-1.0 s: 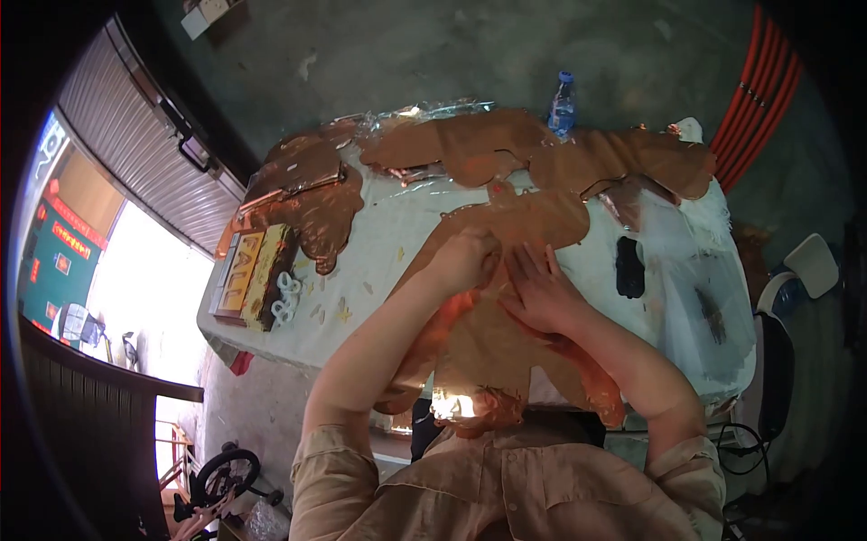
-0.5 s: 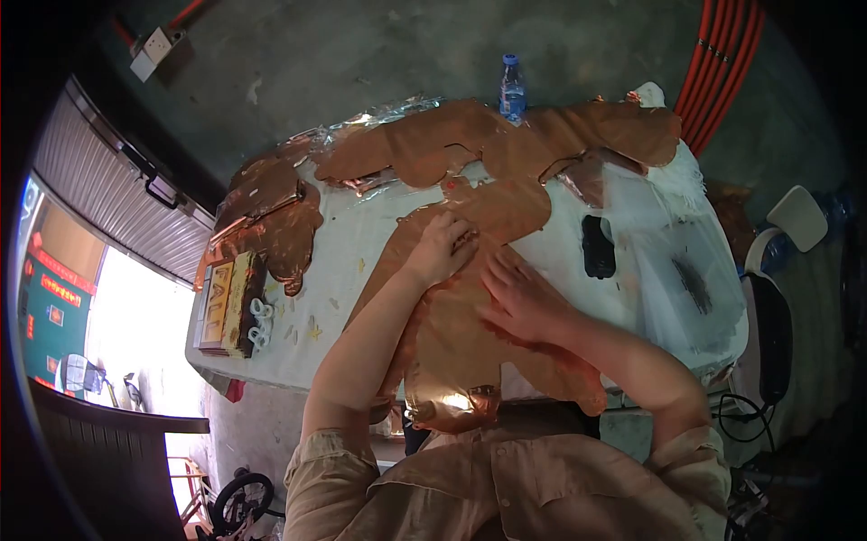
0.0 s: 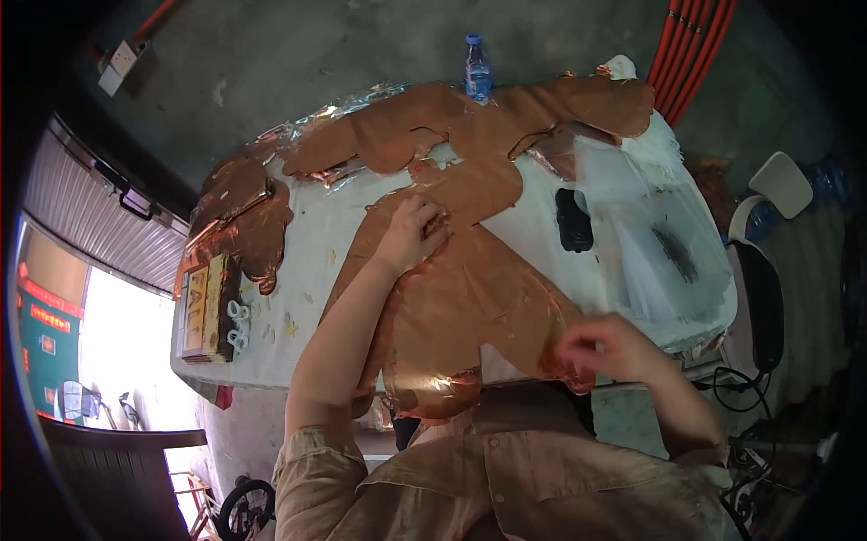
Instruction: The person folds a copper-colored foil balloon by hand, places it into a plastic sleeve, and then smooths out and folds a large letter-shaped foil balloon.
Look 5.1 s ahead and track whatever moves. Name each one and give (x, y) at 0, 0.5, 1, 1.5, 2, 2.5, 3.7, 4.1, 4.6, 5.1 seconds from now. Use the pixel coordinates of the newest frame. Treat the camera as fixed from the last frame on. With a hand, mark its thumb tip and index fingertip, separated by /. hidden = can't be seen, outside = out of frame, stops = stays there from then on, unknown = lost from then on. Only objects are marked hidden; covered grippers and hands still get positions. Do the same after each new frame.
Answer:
large copper foil balloon: (451, 284) (448, 287) (450, 289) (445, 285) (431, 287) (426, 288) (416, 295) (417, 298) (415, 294) (411, 286)
left hand: (447, 232)/(445, 217) (448, 233)/(445, 216) (448, 233)/(447, 217) (442, 229)/(448, 213) (438, 230)/(442, 211) (437, 236)/(439, 217) (433, 230)/(426, 230) (436, 230)/(429, 229) (435, 230)/(428, 228) (377, 181)/(378, 165)
right hand: (568, 360)/(558, 355) (541, 344)/(541, 340) (591, 419)/(594, 406) (565, 320)/(577, 312) (403, 364)/(410, 354) (422, 220)/(437, 188) (412, 277)/(439, 219) (423, 280)/(442, 227) (418, 292)/(439, 235) (419, 296)/(437, 241)

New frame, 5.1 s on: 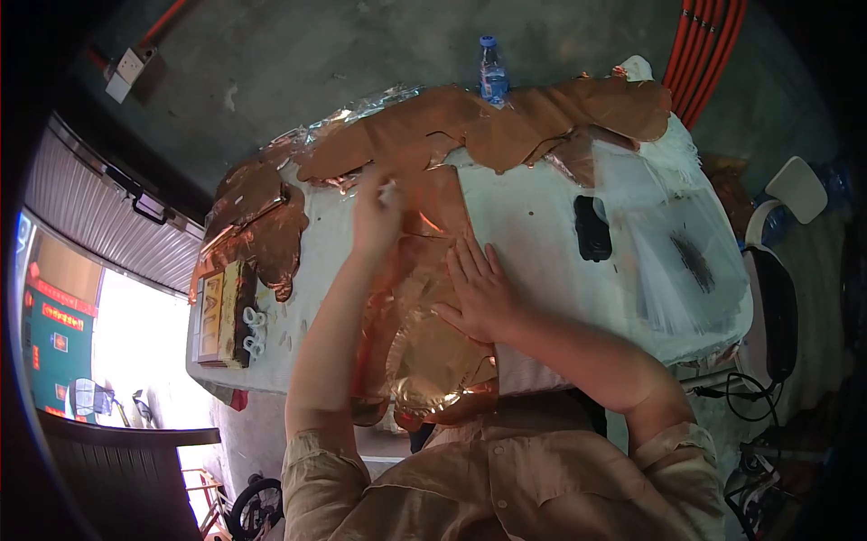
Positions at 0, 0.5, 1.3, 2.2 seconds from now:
large copper foil balloon: (428, 295) (431, 293) (415, 308) (415, 319)
left hand: (393, 188)/(394, 173) (462, 208)/(462, 187) (345, 341)/(327, 333) (360, 405)/(344, 401)

